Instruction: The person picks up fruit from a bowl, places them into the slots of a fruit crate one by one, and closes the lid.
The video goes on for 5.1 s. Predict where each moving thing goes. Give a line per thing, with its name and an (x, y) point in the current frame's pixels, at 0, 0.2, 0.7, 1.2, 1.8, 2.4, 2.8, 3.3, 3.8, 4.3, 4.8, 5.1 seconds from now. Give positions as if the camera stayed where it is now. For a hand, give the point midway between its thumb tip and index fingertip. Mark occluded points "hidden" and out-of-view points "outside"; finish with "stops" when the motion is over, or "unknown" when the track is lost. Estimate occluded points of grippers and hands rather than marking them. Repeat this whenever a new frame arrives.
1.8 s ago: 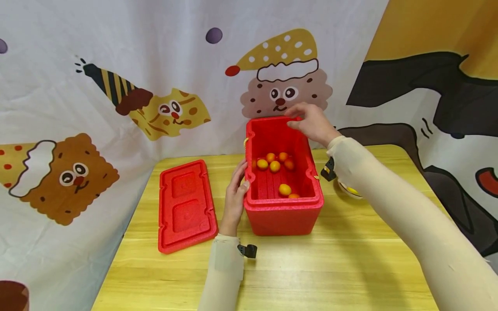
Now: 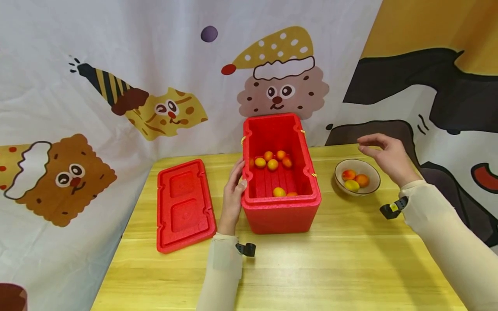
small orange fruit: (362, 181) (362, 181) (362, 181) (362, 180) (361, 180) (360, 181) (359, 179) (352, 153) (310, 124) (289, 115) (271, 119) (267, 127)
right hand: (363, 143) (367, 150) (362, 166) (358, 176) (359, 180) (359, 182) (357, 180) (353, 152) (310, 122) (288, 111) (270, 117) (266, 124)

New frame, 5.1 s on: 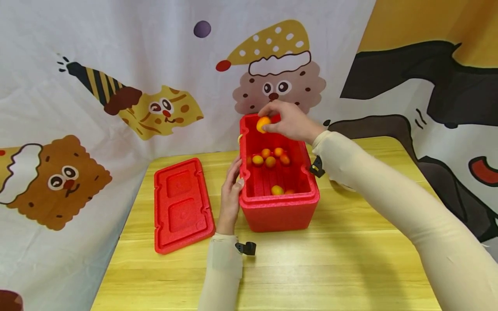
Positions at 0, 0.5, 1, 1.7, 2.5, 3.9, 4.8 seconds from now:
small orange fruit: (264, 124) (263, 181) hidden hidden hidden hidden hidden
right hand: (262, 122) (265, 123) (272, 121) (308, 111) (345, 141) (351, 172) (351, 172)

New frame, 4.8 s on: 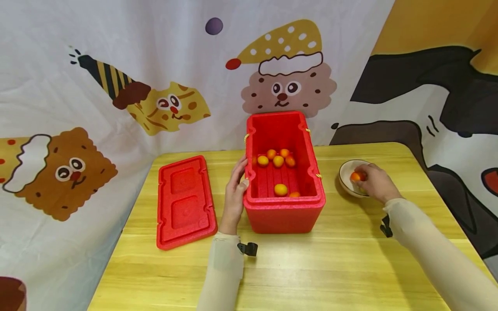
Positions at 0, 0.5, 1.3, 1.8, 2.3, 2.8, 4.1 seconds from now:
small red-orange fruit: (357, 176) (359, 170) (346, 127) (318, 111) (287, 113) (275, 127) (276, 171)
right hand: (358, 177) (360, 170) (347, 125) (319, 110) (286, 113) (274, 126) (293, 118)

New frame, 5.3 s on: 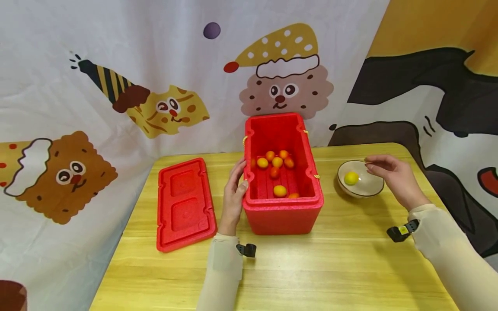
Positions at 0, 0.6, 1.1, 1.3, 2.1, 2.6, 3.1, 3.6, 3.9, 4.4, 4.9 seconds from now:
small yellow fruit: (351, 178) (351, 178) (351, 179) (351, 178) (349, 179) (352, 171) (347, 143) (316, 124) (289, 126) (267, 130) (268, 133)
right hand: (371, 161) (371, 170) (352, 171) (351, 174) (349, 178) (352, 170) (348, 141) (316, 123) (289, 123) (266, 129) (266, 131)

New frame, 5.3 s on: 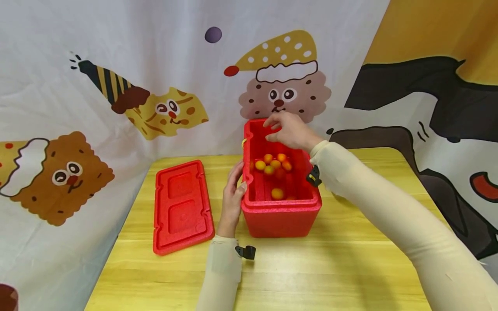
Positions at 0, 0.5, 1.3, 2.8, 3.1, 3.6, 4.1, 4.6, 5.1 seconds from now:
red crate lid: (183, 206) (183, 206) (183, 206) (183, 206) (185, 206) (184, 208) (173, 203) (164, 187) (206, 167)
left hand: (246, 172) (245, 173) (234, 177) (145, 219) (150, 219) (153, 222) (139, 216) (115, 203) (158, 176)
right hand: (267, 133) (270, 135) (341, 174) (209, 205) (207, 205) (207, 207) (200, 201) (202, 190) (254, 170)

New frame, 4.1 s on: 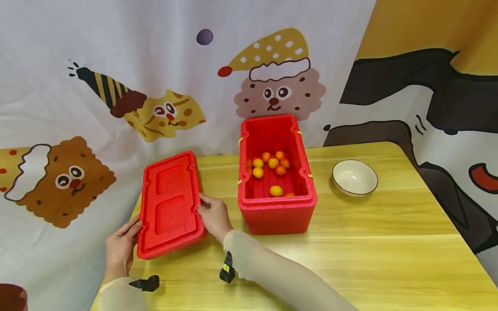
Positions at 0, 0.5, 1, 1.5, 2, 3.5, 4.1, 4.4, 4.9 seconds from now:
red crate lid: (170, 203) (157, 187) (193, 166) (260, 149) (273, 144) (290, 155) (280, 155) (275, 154) (275, 149)
left hand: (140, 217) (115, 205) (154, 177) (222, 159) (238, 152) (232, 149) (233, 148) (236, 148) (238, 143)
right hand: (199, 200) (198, 189) (246, 168) (308, 148) (318, 144) (336, 135) (329, 139) (321, 140) (312, 137)

